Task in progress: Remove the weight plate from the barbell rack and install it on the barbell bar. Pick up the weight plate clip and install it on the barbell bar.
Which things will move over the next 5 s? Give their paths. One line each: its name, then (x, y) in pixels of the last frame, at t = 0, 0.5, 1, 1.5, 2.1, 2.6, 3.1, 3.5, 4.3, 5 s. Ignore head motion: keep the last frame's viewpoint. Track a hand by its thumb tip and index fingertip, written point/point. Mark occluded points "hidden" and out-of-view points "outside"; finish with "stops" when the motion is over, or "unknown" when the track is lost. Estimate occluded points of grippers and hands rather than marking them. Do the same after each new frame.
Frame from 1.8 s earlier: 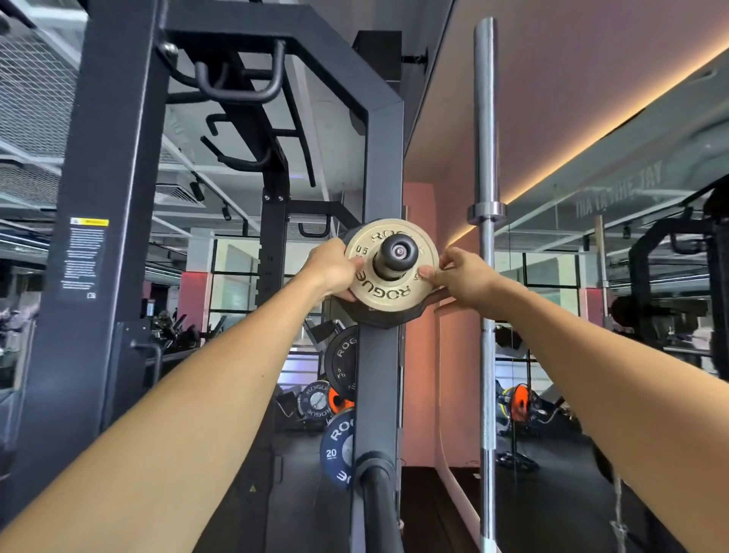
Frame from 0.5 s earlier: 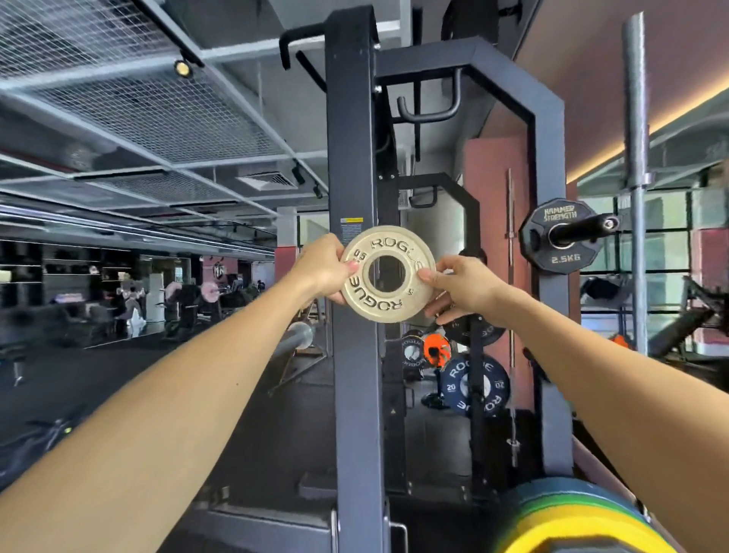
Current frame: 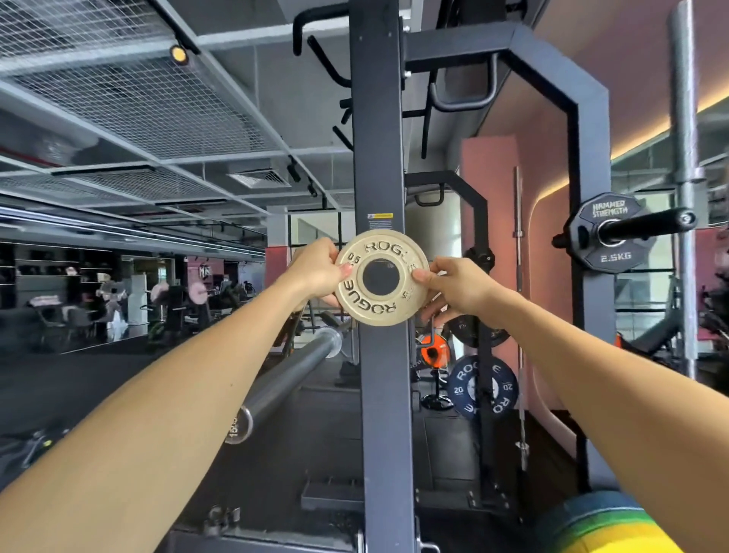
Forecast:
small cream Rogue weight plate: (380, 277) (322, 275) (245, 349) (240, 415) (262, 407) (293, 384) (324, 352) (332, 345) stops
left hand: (349, 265)/(343, 264) (283, 266)/(278, 264) (189, 339)/(176, 339) (178, 406)/(170, 402) (210, 401)/(203, 392) (255, 375)/(258, 361) (297, 347)/(302, 336) (307, 341)/(310, 334) (287, 358)/(280, 354) (141, 395)/(145, 380)
right hand: (413, 272)/(421, 284) (341, 268)/(351, 282) (251, 349)/(273, 360) (242, 426)/(264, 436) (269, 415)/(288, 421) (300, 388)/(311, 397) (335, 352)/(343, 361) (342, 343)/(348, 351) (324, 379)/(328, 379) (182, 403)/(207, 390)

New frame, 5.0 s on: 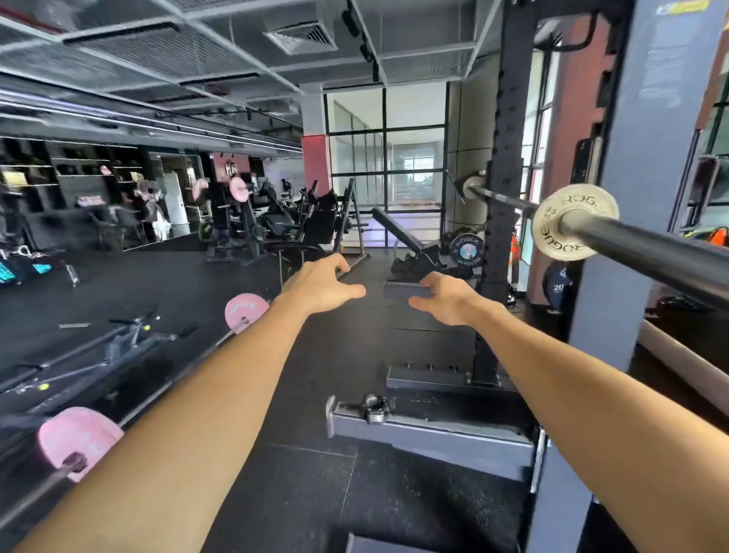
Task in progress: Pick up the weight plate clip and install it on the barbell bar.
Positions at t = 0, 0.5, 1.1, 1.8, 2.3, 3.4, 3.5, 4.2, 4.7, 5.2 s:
black barbell collar clip: (376, 408) (376, 408) (378, 404) (374, 391) (375, 382) outside outside outside outside (695, 267)
left hand: (366, 288)/(351, 269) (360, 334)/(351, 327) (385, 414)/(373, 413) (371, 397)/(373, 391) (360, 367)/(366, 377) outside outside outside outside (704, 222)/(689, 256)
right hand: (409, 299)/(422, 283) (393, 343)/(396, 339) (399, 405)/(387, 396) (389, 376)/(385, 379) (392, 359)/(389, 362) outside outside outside outside outside

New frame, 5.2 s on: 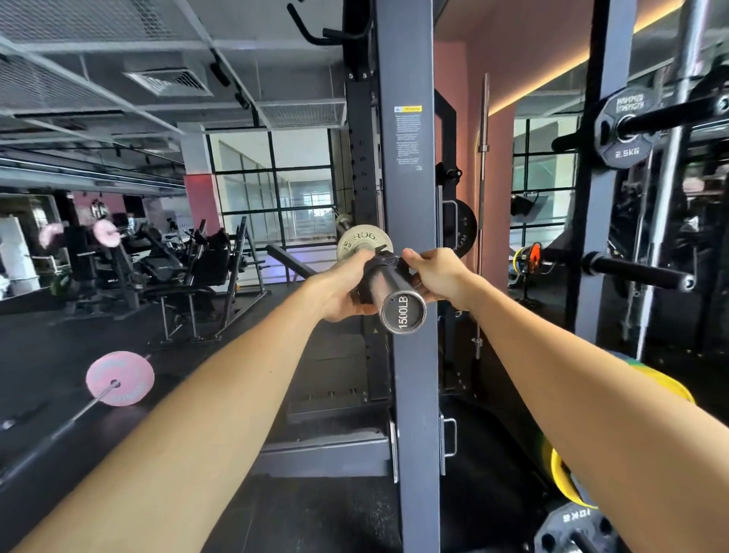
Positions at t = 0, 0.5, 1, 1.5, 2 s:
black barbell collar clip: (384, 279) (373, 258) (369, 253) stops
left hand: (377, 252)/(385, 272) (363, 242)/(374, 258) (359, 238)/(369, 252) (363, 235)/(374, 254) (359, 225)/(375, 254)
right hand: (405, 252)/(408, 271) (385, 243)/(386, 256) (380, 240)/(383, 251) (365, 223)/(367, 236) (366, 229)/(360, 235)

